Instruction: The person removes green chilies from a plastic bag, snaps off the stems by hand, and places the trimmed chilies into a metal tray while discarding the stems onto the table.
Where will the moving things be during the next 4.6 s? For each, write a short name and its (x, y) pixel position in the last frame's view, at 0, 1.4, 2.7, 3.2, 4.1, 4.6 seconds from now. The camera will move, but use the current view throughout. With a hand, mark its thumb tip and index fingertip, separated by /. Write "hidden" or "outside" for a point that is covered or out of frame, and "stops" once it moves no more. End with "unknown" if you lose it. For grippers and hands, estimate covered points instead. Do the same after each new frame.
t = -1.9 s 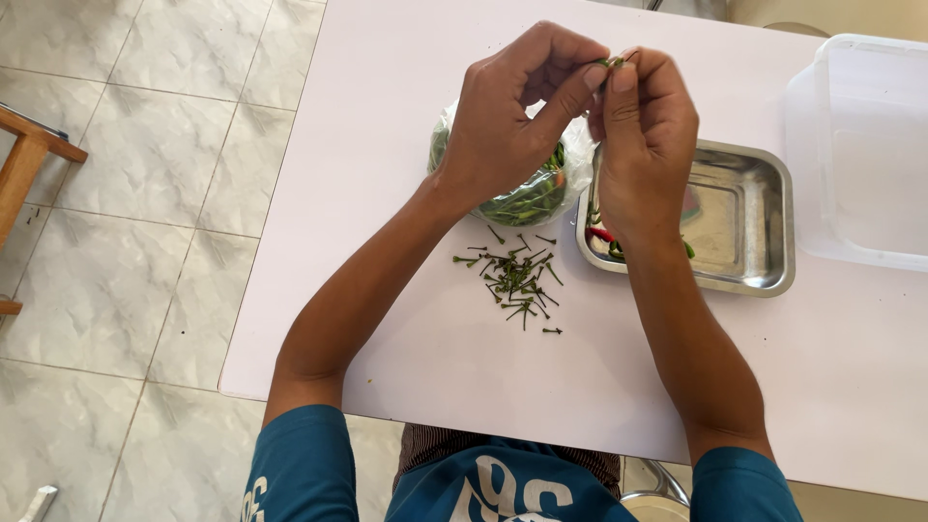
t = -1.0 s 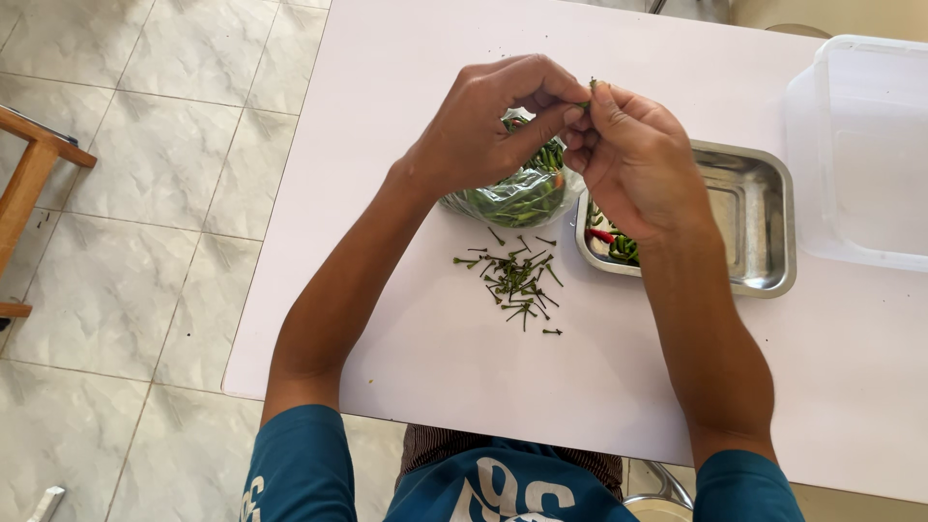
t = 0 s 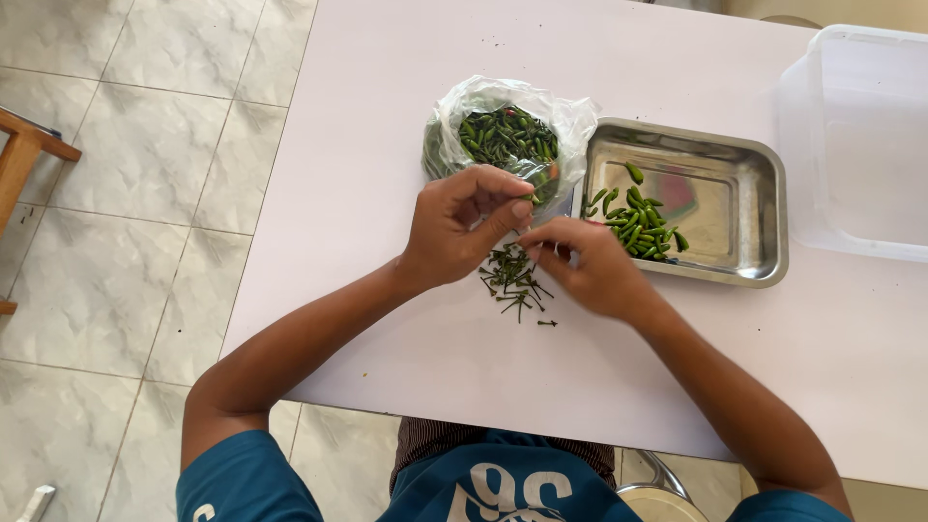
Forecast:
left hand: (521, 210)/(525, 194) (471, 161)/(484, 135) (491, 147)/(487, 143) (483, 162)/(482, 156) (478, 208)/(480, 209) (494, 159)/(493, 149)
right hand: (531, 249)/(526, 241) (509, 157)/(509, 146) (524, 185)/(529, 183) (513, 159)/(511, 151) (501, 182)/(492, 163) (533, 146)/(532, 143)

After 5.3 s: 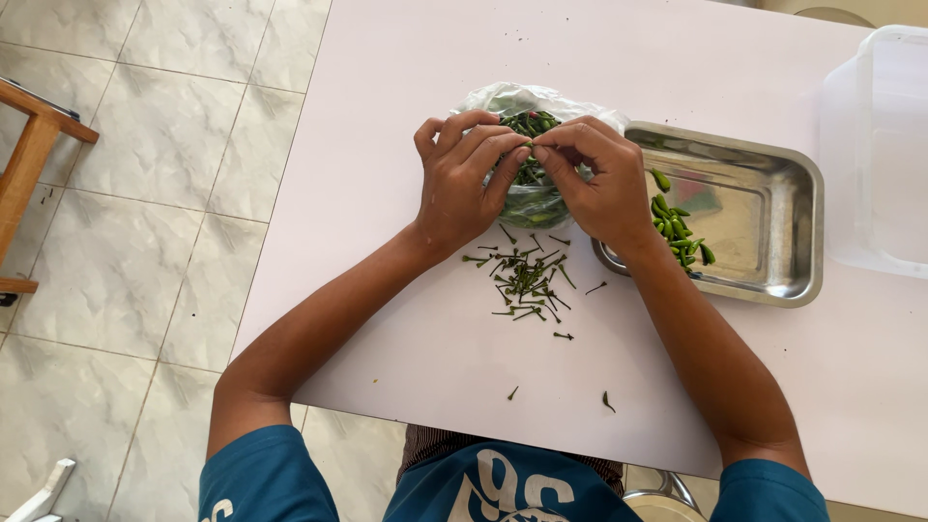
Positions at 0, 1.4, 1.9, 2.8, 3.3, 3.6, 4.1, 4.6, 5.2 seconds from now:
green chili: hidden hidden (524, 135) (520, 136) (518, 145) (525, 151) (522, 149) (528, 159) (542, 167)
left hand: (524, 151)/(522, 143) (517, 151)/(514, 138) (520, 140)/(516, 124) (512, 146)/(506, 134) (513, 154)/(507, 145) (516, 159)/(509, 151) (515, 159)/(506, 152) (519, 168)/(512, 161) (539, 177)/(532, 172)
right hand: (537, 152)/(539, 143) (558, 131)/(561, 132) (533, 145)/(539, 133) (534, 143)/(530, 141) (528, 153)/(529, 145) (548, 144)/(537, 147) (540, 145)/(536, 151) (557, 137)/(539, 150) (553, 191)/(543, 178)

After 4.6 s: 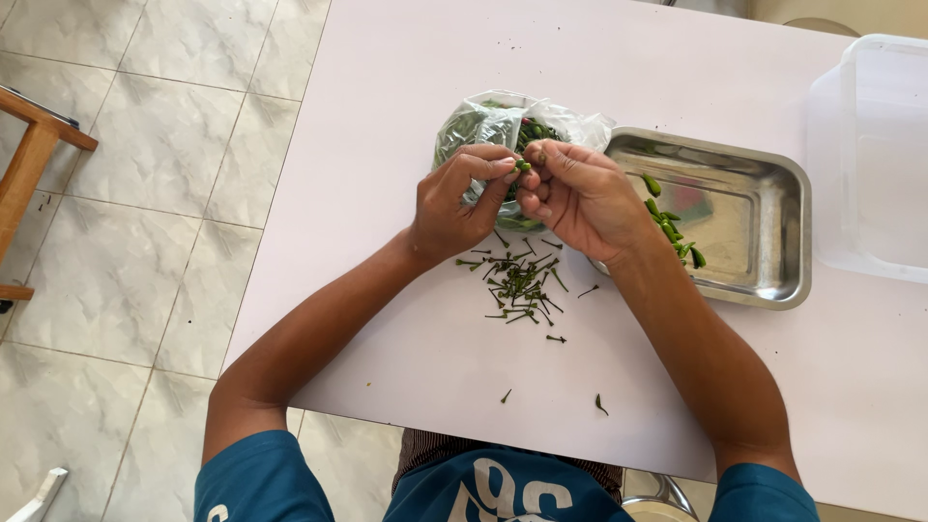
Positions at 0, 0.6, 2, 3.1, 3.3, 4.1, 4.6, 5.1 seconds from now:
left hand: (513, 174)/(506, 167) (533, 183)/(526, 178) (504, 177)/(509, 137) (542, 129)/(540, 121) (549, 136)/(551, 123) (532, 131)/(534, 117) (536, 120)/(538, 108) (548, 124)/(548, 114)
right hand: (551, 144)/(533, 156) (547, 196)/(537, 183) (538, 170)/(524, 154) (559, 130)/(561, 129) (561, 134)/(564, 134) (550, 194)/(555, 188) (552, 141)/(552, 127) (561, 136)/(569, 125)

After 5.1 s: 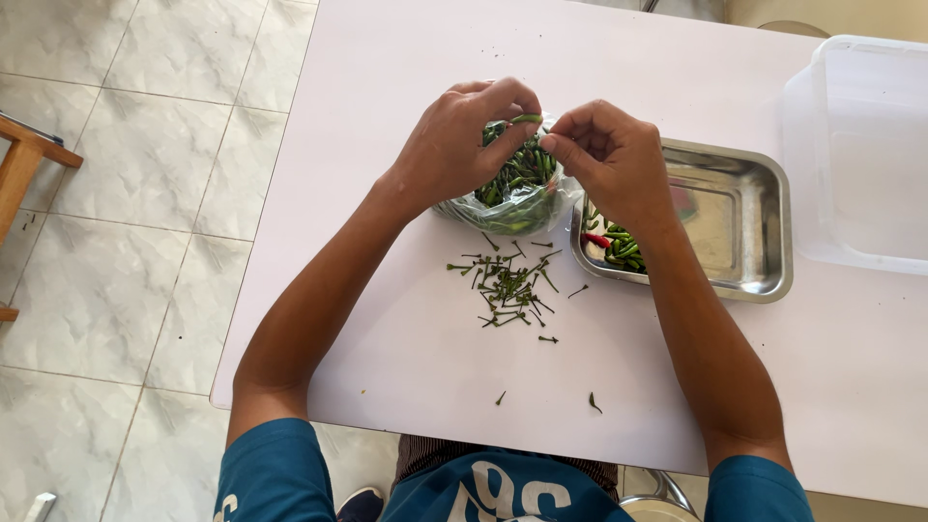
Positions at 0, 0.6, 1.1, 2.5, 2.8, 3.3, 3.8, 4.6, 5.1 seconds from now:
green chili: (526, 119) (565, 132) (552, 129) (540, 109) (530, 110) (540, 117) (535, 126) hidden hidden
left hand: (534, 129)/(534, 119) (567, 144)/(565, 138) (554, 143)/(553, 131) (545, 123)/(545, 103) (542, 123)/(536, 107) (549, 131)/(540, 120) (543, 142)/(543, 128) (636, 198)/(625, 190) (624, 233)/(620, 232)
right hand: (547, 141)/(555, 130) (583, 118)/(584, 119) (573, 129)/(570, 125) (521, 174)/(522, 162) (531, 150)/(534, 144) (572, 127)/(560, 131) (580, 130)/(563, 136) (640, 188)/(632, 176) (648, 214)/(647, 198)

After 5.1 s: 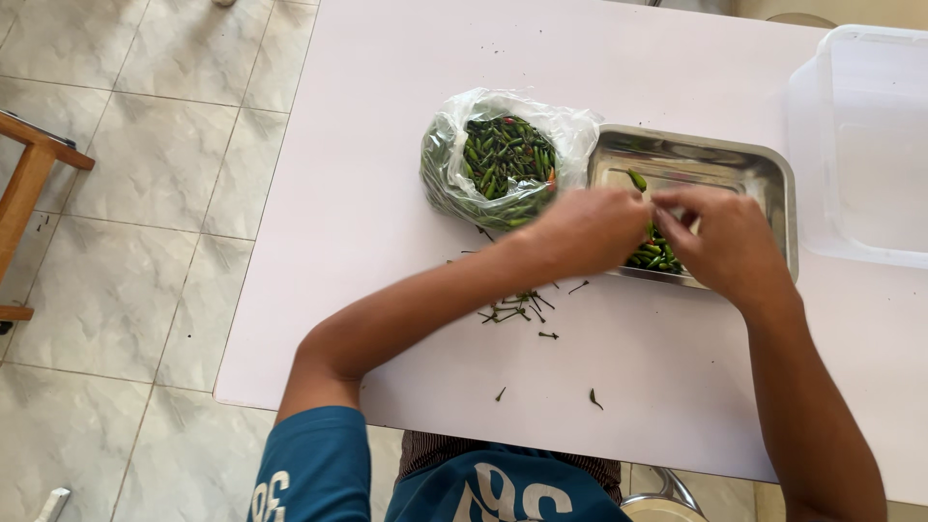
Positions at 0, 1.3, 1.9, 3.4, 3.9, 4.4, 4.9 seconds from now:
left hand: (629, 230)/(625, 230) (561, 121)/(559, 112) (542, 122)/(539, 111) (561, 127)/(553, 115) (556, 106)/(534, 100) (563, 121)/(551, 111) (571, 140)/(564, 126)
right hand: (653, 211)/(652, 195) (574, 104)/(571, 102) (574, 123)/(564, 130) (559, 136)/(587, 96) (573, 121)/(580, 101) (593, 108)/(598, 107) (597, 112)/(592, 126)

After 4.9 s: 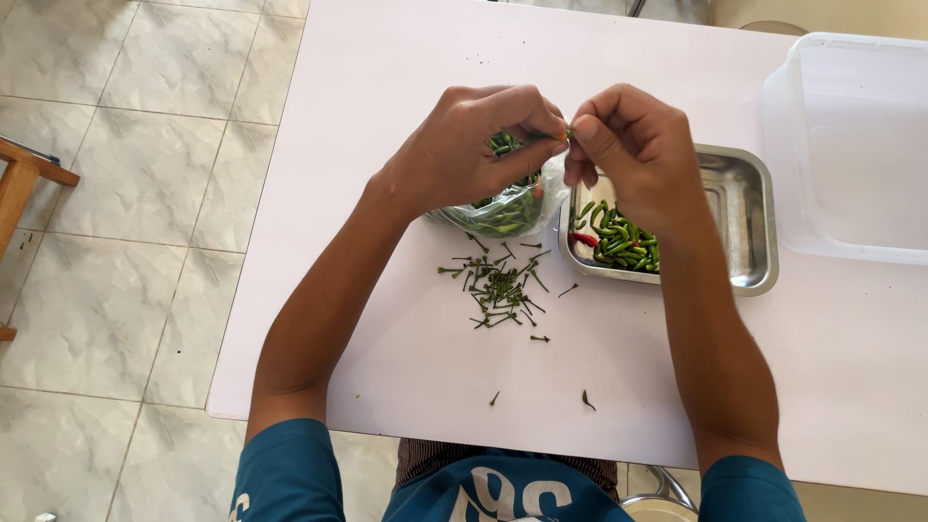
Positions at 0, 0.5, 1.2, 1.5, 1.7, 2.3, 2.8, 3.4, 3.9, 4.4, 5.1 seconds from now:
green chili: (568, 132) (560, 113) (547, 85) (554, 94) (554, 95) hidden hidden hidden hidden hidden hidden
green chili: hidden hidden hidden hidden hidden hidden hidden hidden (513, 123) (542, 131) (553, 77)
left hand: (556, 147)/(549, 133) (542, 117)/(536, 102) (545, 106)/(526, 94) (546, 118)/(528, 106) (542, 116)/(531, 104) (636, 190)/(624, 182) (505, 130)/(514, 112) (469, 141)/(488, 128) (500, 129)/(501, 118) (524, 119)/(525, 115) (545, 71)/(546, 57)
right hand: (581, 119)/(577, 132) (523, 199)/(535, 210) (526, 149)/(519, 136) (558, 123)/(568, 96) (567, 125)/(583, 73) (638, 173)/(628, 163) (552, 165)/(552, 146) (490, 177)/(485, 166) (519, 123)/(521, 122) (551, 105)/(543, 111) (570, 76)/(566, 79)

